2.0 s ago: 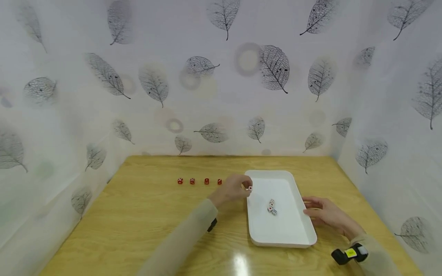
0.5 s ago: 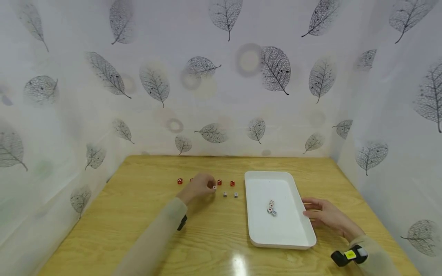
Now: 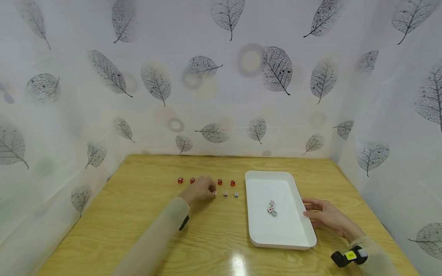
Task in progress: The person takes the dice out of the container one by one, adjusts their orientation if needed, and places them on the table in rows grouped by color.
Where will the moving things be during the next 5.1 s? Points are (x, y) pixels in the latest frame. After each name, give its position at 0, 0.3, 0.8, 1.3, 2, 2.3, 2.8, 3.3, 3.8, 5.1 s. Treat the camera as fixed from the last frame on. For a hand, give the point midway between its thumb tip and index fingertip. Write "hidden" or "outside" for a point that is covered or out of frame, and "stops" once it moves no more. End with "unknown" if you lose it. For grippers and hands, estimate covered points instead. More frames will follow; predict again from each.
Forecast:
left hand: (215, 196) (215, 196) (215, 196) (214, 197) (208, 196) (215, 198) (230, 196) (245, 192) (257, 194) (265, 198)

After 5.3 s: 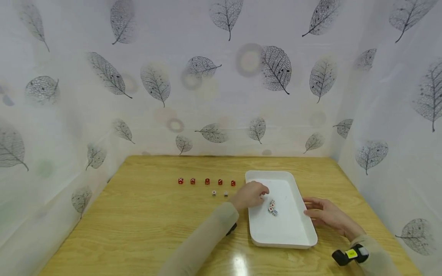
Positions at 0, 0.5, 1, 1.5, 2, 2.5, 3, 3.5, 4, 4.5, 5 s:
white die: (273, 202) (273, 202) (272, 202) (270, 201) (266, 194) (253, 188) (240, 182) (229, 180) (216, 181) (203, 181) (200, 189)
left hand: (266, 197) (269, 201) (273, 203) (272, 205) (270, 197) (257, 190) (243, 186) (231, 183) (218, 184) (205, 185) (201, 192)

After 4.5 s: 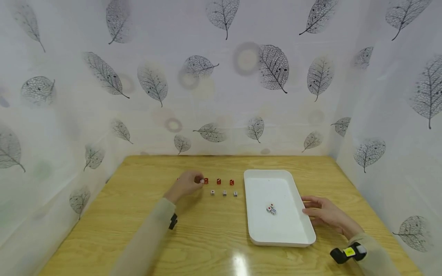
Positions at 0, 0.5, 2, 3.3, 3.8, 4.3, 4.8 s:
white die: (202, 181) (198, 189) (200, 193) stops
left hand: (203, 185) (199, 191) (205, 191) (242, 183) (261, 197) (268, 211) (270, 216)

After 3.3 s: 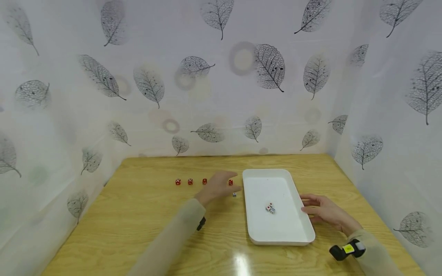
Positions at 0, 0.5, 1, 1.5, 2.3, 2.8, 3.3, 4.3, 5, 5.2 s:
white die: (267, 207) (267, 207) (267, 207) (267, 207) (269, 208) (267, 206) (265, 204) (247, 193) (225, 185) (218, 183)
left hand: (240, 182) (259, 196) (267, 210) (269, 215) (271, 214) (268, 211) (265, 208) (249, 196) (226, 189) (219, 187)

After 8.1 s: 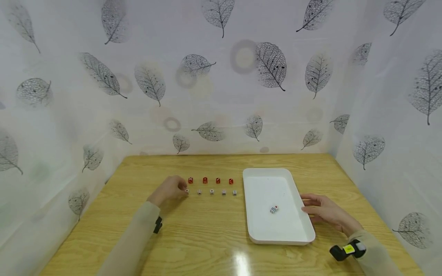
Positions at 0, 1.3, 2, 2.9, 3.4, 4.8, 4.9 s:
white die: (273, 210) (273, 210) (273, 210) (273, 210) (273, 210) (268, 205) (266, 203)
left hand: (187, 192) (216, 194) (239, 193) (269, 204) (270, 214) (269, 209) (267, 207)

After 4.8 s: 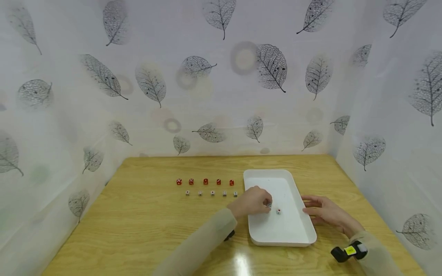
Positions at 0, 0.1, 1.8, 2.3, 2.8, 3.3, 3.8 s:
white die: (269, 206) (267, 204) (221, 193) (209, 192) (194, 184) (178, 181) (175, 188)
left hand: (270, 210) (268, 208) (223, 197) (211, 195) (195, 186) (180, 182) (177, 190)

